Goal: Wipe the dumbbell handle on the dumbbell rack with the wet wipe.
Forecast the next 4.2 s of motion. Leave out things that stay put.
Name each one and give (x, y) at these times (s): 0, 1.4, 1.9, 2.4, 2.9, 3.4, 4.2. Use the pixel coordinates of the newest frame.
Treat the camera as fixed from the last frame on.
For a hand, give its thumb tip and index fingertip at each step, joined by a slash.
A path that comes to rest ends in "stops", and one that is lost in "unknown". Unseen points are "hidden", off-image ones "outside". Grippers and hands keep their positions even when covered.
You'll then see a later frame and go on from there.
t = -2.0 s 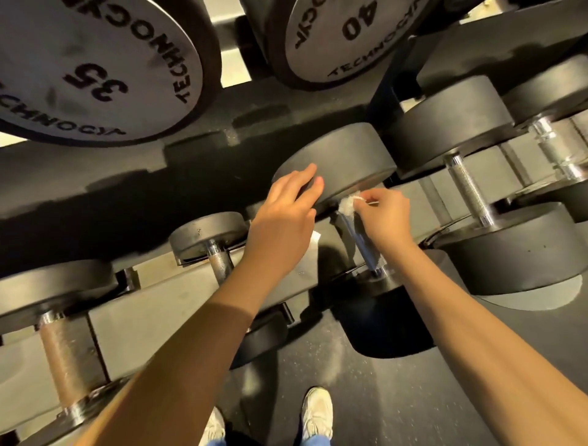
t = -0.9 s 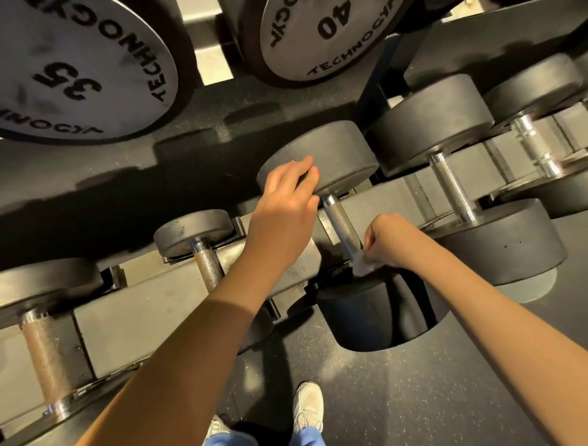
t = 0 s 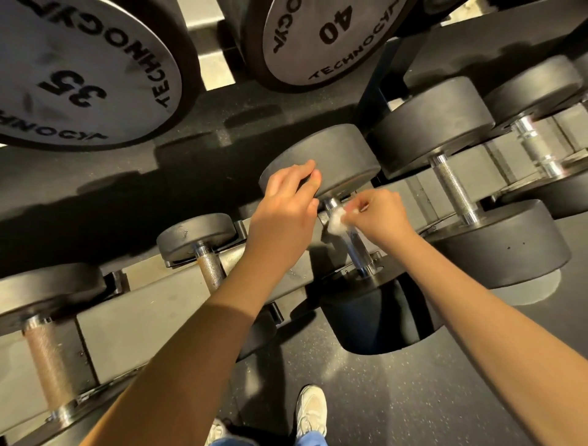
crumpled white wet wipe: (337, 221) (353, 225) (337, 220) (349, 253) (354, 265) (349, 235) outside
left hand: (308, 194)/(313, 173) (349, 229)/(346, 237) (327, 222)/(333, 240) (343, 243)/(347, 257) (351, 260)/(343, 271) (346, 237)/(343, 249) outside
right hand: (346, 217)/(347, 213) (378, 226)/(371, 212) (389, 222)/(379, 222) (393, 222)/(380, 225) (395, 219)/(381, 225) (402, 220)/(393, 216) outside

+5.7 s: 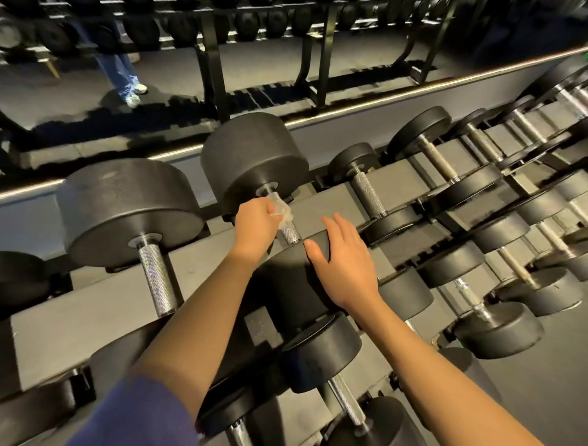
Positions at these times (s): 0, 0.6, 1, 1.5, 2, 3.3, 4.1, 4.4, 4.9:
crumpled white wet wipe: (280, 211) (278, 208) (273, 198) (280, 205) (298, 194) (278, 207) (269, 206) (271, 197) (293, 242)
left hand: (273, 213)/(271, 220) (271, 207)/(267, 220) (266, 188)/(266, 202) (267, 208)/(268, 209) (295, 200)/(291, 198) (256, 169)/(259, 144) stops
right hand: (308, 238)/(325, 213) (307, 239)/(325, 208) (304, 213)/(320, 195) (309, 213)/(320, 198) (298, 198)/(293, 212) (289, 211)/(294, 214) (271, 204)/(280, 207) (277, 195)/(281, 199) (292, 238)/(300, 235)

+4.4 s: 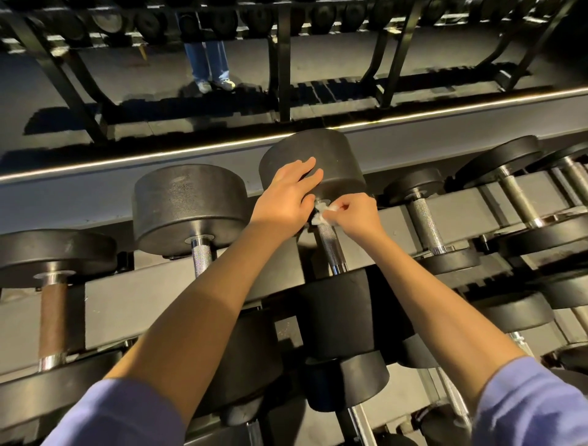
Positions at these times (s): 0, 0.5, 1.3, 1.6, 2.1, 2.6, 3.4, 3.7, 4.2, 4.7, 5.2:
crumpled white wet wipe: (322, 215) (337, 263) (443, 234) (451, 231) (422, 200) (433, 234) (424, 204) (430, 227) (410, 226) (423, 246) (420, 213)
left hand: (310, 189)/(319, 163) (311, 191)/(318, 163) (418, 250)/(409, 218) (426, 260)/(419, 226) (423, 259)/(417, 224) (434, 262)/(410, 230) (434, 259)/(408, 228) (428, 259)/(410, 226) (424, 257)/(411, 224) stops
right hand: (328, 214)/(331, 218) (336, 260)/(344, 258) (449, 232)/(451, 237) (457, 227)/(459, 231) (433, 196)/(428, 198) (432, 229)/(439, 237) (436, 198)/(429, 196) (438, 220)/(439, 226) (420, 219)/(420, 218) (428, 243)/(429, 241) (428, 209)/(425, 213)

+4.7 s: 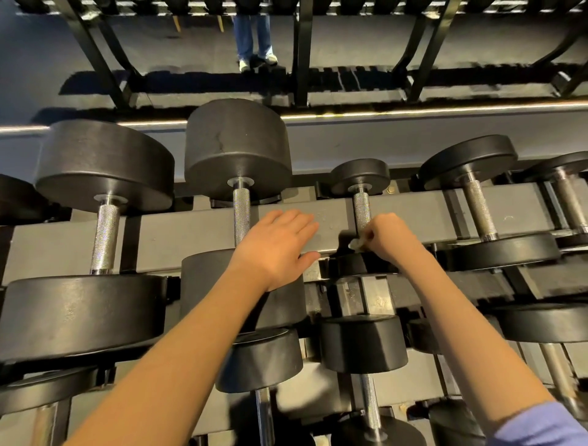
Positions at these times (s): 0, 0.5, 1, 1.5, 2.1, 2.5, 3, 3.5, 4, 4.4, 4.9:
crumpled white wet wipe: (356, 244) (358, 208) (368, 216) (363, 211) (363, 227) (362, 204) (351, 197) (352, 213) (367, 204) (361, 195) (364, 200)
left hand: (319, 248)/(320, 214) (319, 250)/(320, 216) (320, 251)/(313, 223) (319, 249)/(318, 217) (318, 249)/(317, 219) (317, 249)/(316, 220) (319, 250)/(310, 226) (319, 249)/(307, 228) (319, 251)/(306, 229) (316, 251)/(311, 224) (316, 251)/(311, 225)
right hand: (361, 241)/(365, 239) (366, 204)/(363, 209) (379, 213)/(377, 215) (365, 215)/(372, 210) (373, 228)/(371, 228) (372, 207)/(371, 204) (361, 196)/(356, 205) (361, 207)/(361, 212) (378, 208)/(374, 206) (374, 190)/(370, 189) (374, 205)/(372, 204)

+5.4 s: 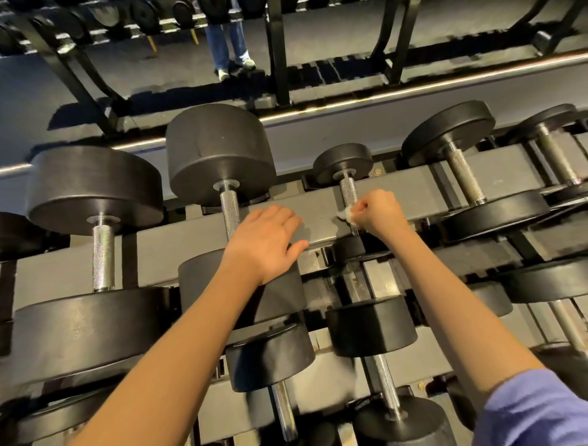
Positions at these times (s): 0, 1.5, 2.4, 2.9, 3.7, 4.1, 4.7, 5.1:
crumpled white wet wipe: (346, 215) (365, 212) (356, 221) (389, 285) (399, 398) (384, 360) (382, 348) (384, 352)
left hand: (307, 238)/(301, 214) (307, 240)/(299, 219) (310, 239)/(302, 217) (314, 258)/(308, 247) (369, 356)/(372, 327) (360, 357)/(365, 330) stops
right hand: (355, 212)/(358, 220) (376, 211)/(375, 217) (370, 221)/(367, 224) (395, 283)/(396, 282) (402, 397)/(401, 396) (387, 361)/(385, 361) (382, 349)/(389, 352) (386, 352)/(390, 346)

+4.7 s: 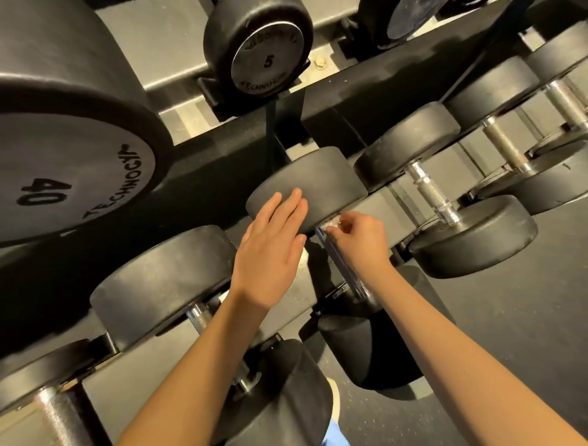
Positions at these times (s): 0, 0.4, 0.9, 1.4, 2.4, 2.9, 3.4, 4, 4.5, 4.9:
crumpled white wet wipe: (329, 224) (332, 228) (341, 251) (351, 273) (327, 243) (350, 284) (335, 246) (340, 266) (335, 247) (349, 257)
left hand: (300, 233)/(300, 198) (299, 233)/(298, 199) (300, 233)/(298, 198) (300, 232)/(299, 197) (302, 234)/(299, 197) (303, 234)/(300, 198) (302, 233)/(300, 196) (302, 235)/(300, 196) (336, 269)/(339, 252) (341, 260)/(337, 240)
right hand: (329, 223)/(338, 226) (335, 226)/(337, 219) (351, 250)/(349, 249) (357, 267)/(359, 265) (332, 243)/(337, 238) (357, 277)/(360, 272) (339, 247)/(342, 243) (345, 259)/(353, 258) (351, 255)/(335, 238) (383, 252)/(376, 238)

